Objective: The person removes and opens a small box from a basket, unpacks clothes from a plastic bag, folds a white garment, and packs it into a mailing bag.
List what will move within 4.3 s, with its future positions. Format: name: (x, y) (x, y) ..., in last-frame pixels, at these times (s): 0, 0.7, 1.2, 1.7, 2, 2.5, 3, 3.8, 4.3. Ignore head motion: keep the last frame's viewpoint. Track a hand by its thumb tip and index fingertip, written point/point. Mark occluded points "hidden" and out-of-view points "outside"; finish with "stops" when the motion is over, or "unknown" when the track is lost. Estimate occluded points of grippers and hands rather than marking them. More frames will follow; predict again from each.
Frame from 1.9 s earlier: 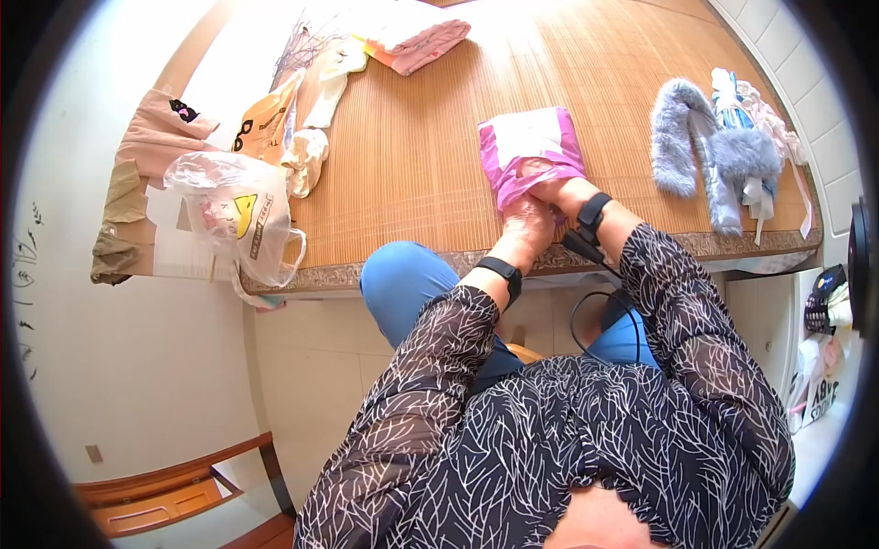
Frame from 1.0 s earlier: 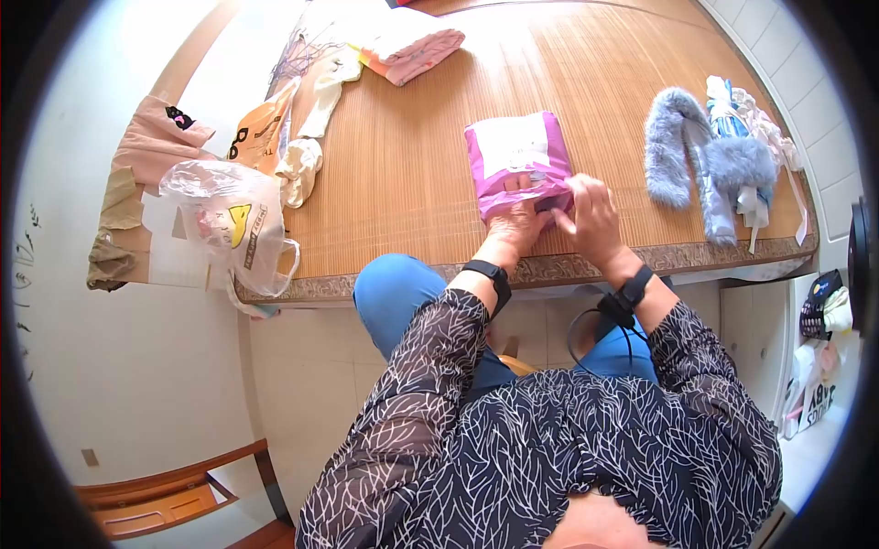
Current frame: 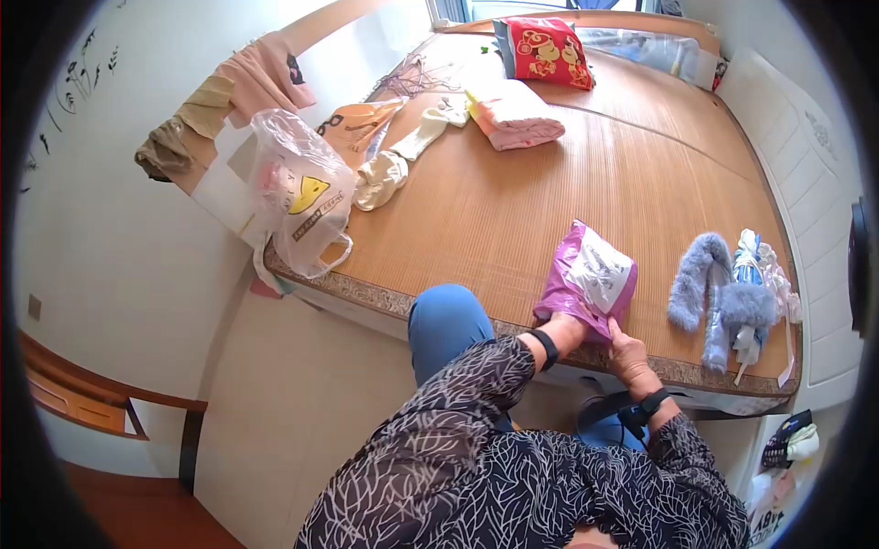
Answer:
pink mailing bag: (589, 281) (589, 286) (589, 286) (589, 286) (589, 286) (583, 292) (517, 233) (504, 231) (504, 231)
long gray fur collar: (702, 284) (702, 284) (702, 284) (702, 284) (702, 284) (703, 287) (687, 287) (655, 277) (664, 256)
small gray fur piece: (747, 305) (747, 305) (747, 305) (747, 305) (747, 305) (747, 305) (747, 305) (742, 309) (711, 272)
right hand: (610, 345)/(611, 320) (790, 412)/(836, 336) unknown

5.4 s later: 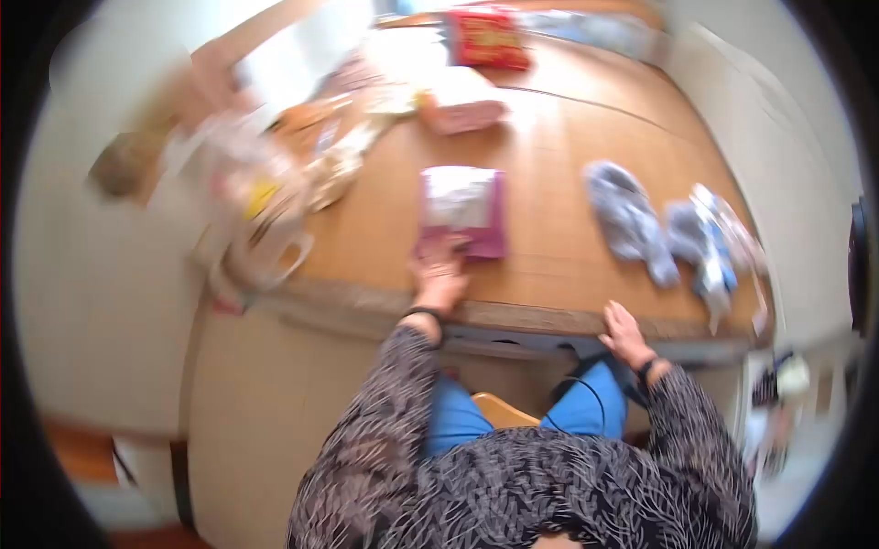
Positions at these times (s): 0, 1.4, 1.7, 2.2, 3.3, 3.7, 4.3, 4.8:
left hand: (469, 281)/(465, 251) (548, 308)/(562, 283) (557, 306)/(568, 280) (556, 305)/(570, 281) (748, 531)/(764, 517) unknown
right hand: (603, 340)/(609, 308) (596, 453)/(584, 457) (589, 464)/(582, 470) (579, 527)/(574, 525) (613, 537)/(604, 541) outside (750, 433)/(747, 431) (785, 367)/(790, 381)

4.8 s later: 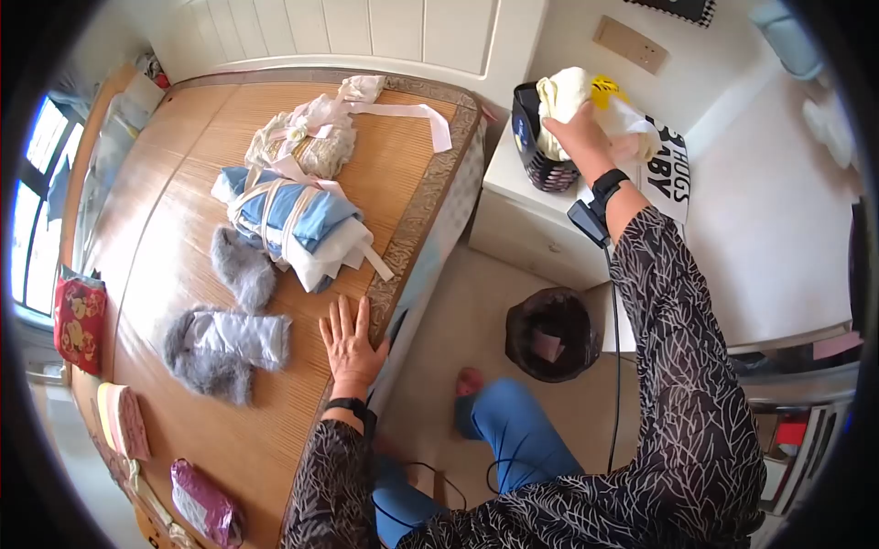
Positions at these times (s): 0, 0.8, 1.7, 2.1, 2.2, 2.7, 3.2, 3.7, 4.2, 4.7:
folded pale yellow cloth: (562, 104) (521, 66) (379, 161) stops
light pink cloth: hidden hidden (558, 136) (589, 120) (596, 108) (628, 110) (377, 118) (165, 424) stops
black plastic basket: (543, 144) (543, 144) (543, 144) (543, 144) (543, 144) (543, 144) (543, 144) (551, 135) (493, 209) (318, 476)
small black box: hidden hidden hidden hidden hidden hidden hidden hidden (473, 238) outside
right hand: (550, 120)/(582, 114) (539, 73)/(538, 64) (558, 129)/(561, 133) (636, 84)/(628, 72) (652, 71)/(644, 56) (701, 27)/(685, 21) outside (552, 169)/(560, 162) (532, 293)/(533, 291) (383, 486)/(385, 487)

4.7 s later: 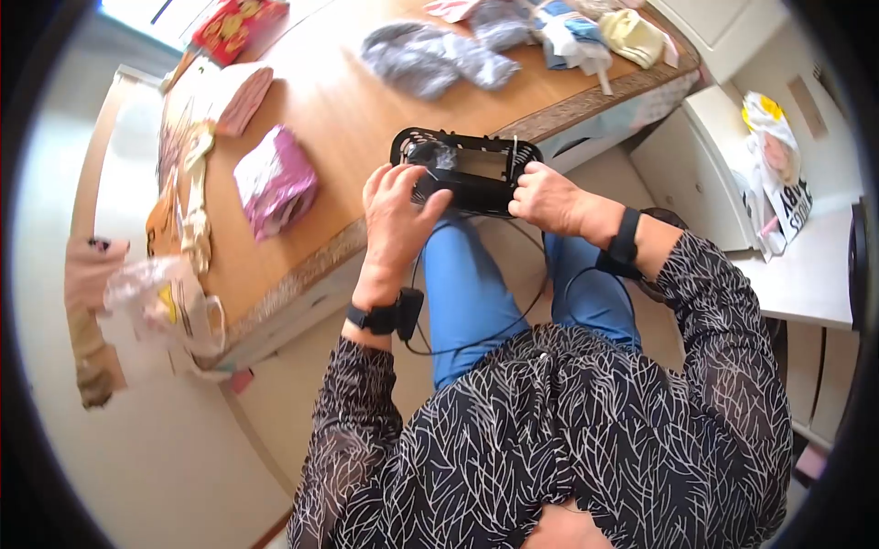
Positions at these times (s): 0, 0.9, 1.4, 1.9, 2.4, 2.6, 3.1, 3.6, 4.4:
black plastic basket: (466, 173) (443, 174) (410, 198) (429, 177) stops
small black box: (467, 189) (361, 170) (347, 204) (403, 240) (362, 271) (347, 275) (351, 288) (359, 281) (352, 289)
left hand: (447, 190)/(426, 159) (333, 216)/(360, 215) (334, 233)/(368, 237) (331, 271)/(393, 260) (357, 265)/(399, 251) (361, 270)/(391, 244) (376, 303)/(383, 253) (382, 304)/(388, 260) (346, 297)/(369, 271)
right hand: (531, 209)/(534, 209) (516, 198)/(509, 189) (446, 192)/(443, 159) (426, 172)/(418, 185) (396, 244)/(386, 188) (399, 317)/(361, 244) (387, 239)/(384, 181) (389, 221)/(388, 187) (397, 231)/(387, 205)

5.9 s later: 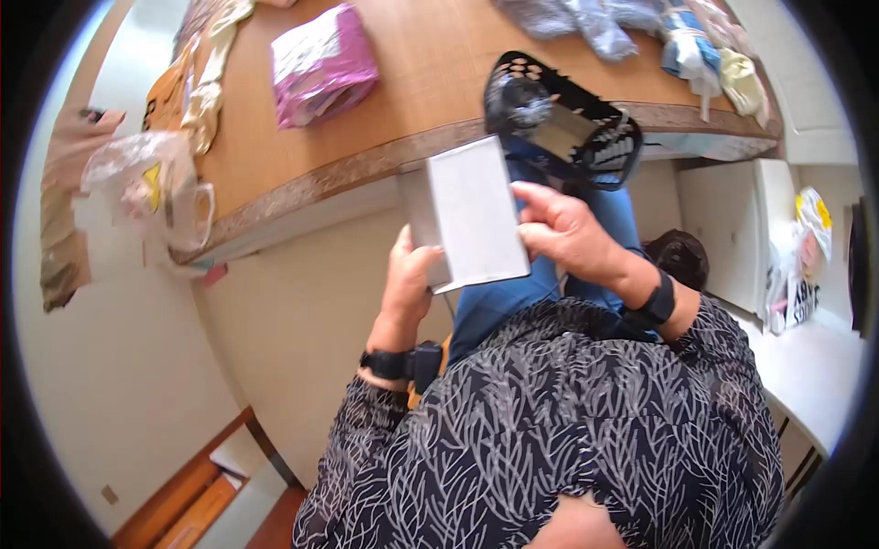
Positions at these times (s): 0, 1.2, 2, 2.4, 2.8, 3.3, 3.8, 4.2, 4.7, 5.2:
small black box: (467, 217) (397, 128) stops
plastic-wrapped black object: (519, 104) (560, 68) (572, 90) (588, 52) (540, 59) (520, 106) (478, 100) (502, 99) (522, 93) (534, 95)
left hand: (441, 247)/(440, 220) (492, 142)/(498, 102) (570, 111)/(555, 86) (527, 47)/(558, 56) (476, 73)/(519, 61) (478, 108)/(520, 92) (462, 110)/(515, 100) (467, 111)/(529, 105) (485, 97)/(544, 98) (506, 107)/(535, 97)
right hand: (520, 232)/(500, 194) (609, 72)/(598, 69) (622, 103)/(614, 108) (639, 80)/(625, 70) (606, 101)/(603, 67) (569, 108)/(556, 87) (535, 134)/(532, 100) (548, 103)/(541, 105) (568, 90)/(551, 93) (582, 89)/(565, 94)

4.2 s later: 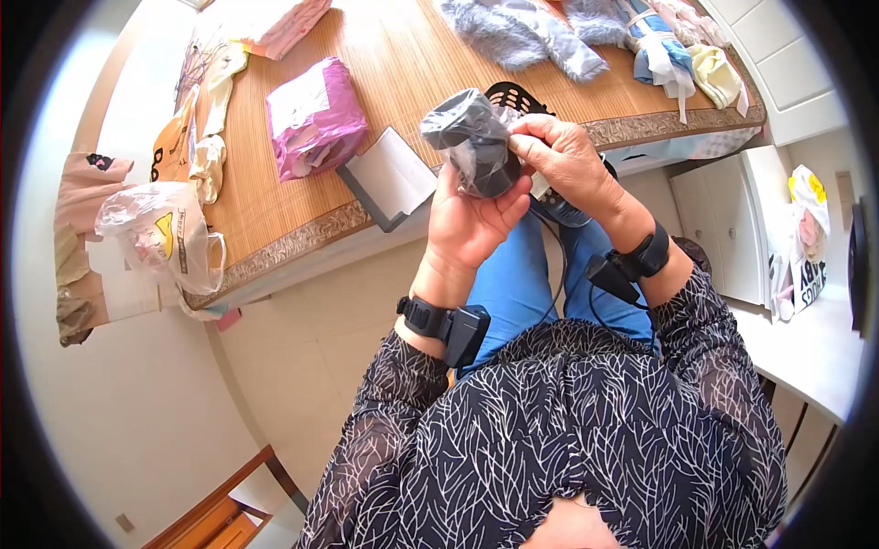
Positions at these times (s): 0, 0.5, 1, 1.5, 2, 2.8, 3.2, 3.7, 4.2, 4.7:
black plastic basket: (536, 151) (536, 151) (536, 151) (536, 151) (536, 151) (558, 159) (554, 156) (529, 176) (529, 171) (552, 112)
plastic-wrapped black object: (474, 143) (489, 135) (501, 135) (504, 159) (507, 141) (564, 105) (533, 114) stops
left hand: (444, 158)/(499, 145) (456, 145)/(509, 137) (474, 153)/(501, 138) (484, 173)/(481, 137) (492, 167)/(509, 143) (497, 131)/(505, 117) (486, 174)/(499, 163) (467, 223)/(477, 198) (467, 214)/(479, 189) (363, 183)/(338, 188)
right hand: (511, 144)/(506, 145) (526, 130)/(513, 132) (541, 125)/(527, 131) (536, 151)/(514, 117) (542, 143)/(533, 142) (580, 113)/(574, 96) (609, 137)/(617, 123) (589, 204)/(582, 167) (592, 189)/(585, 158) (611, 145)/(600, 138)

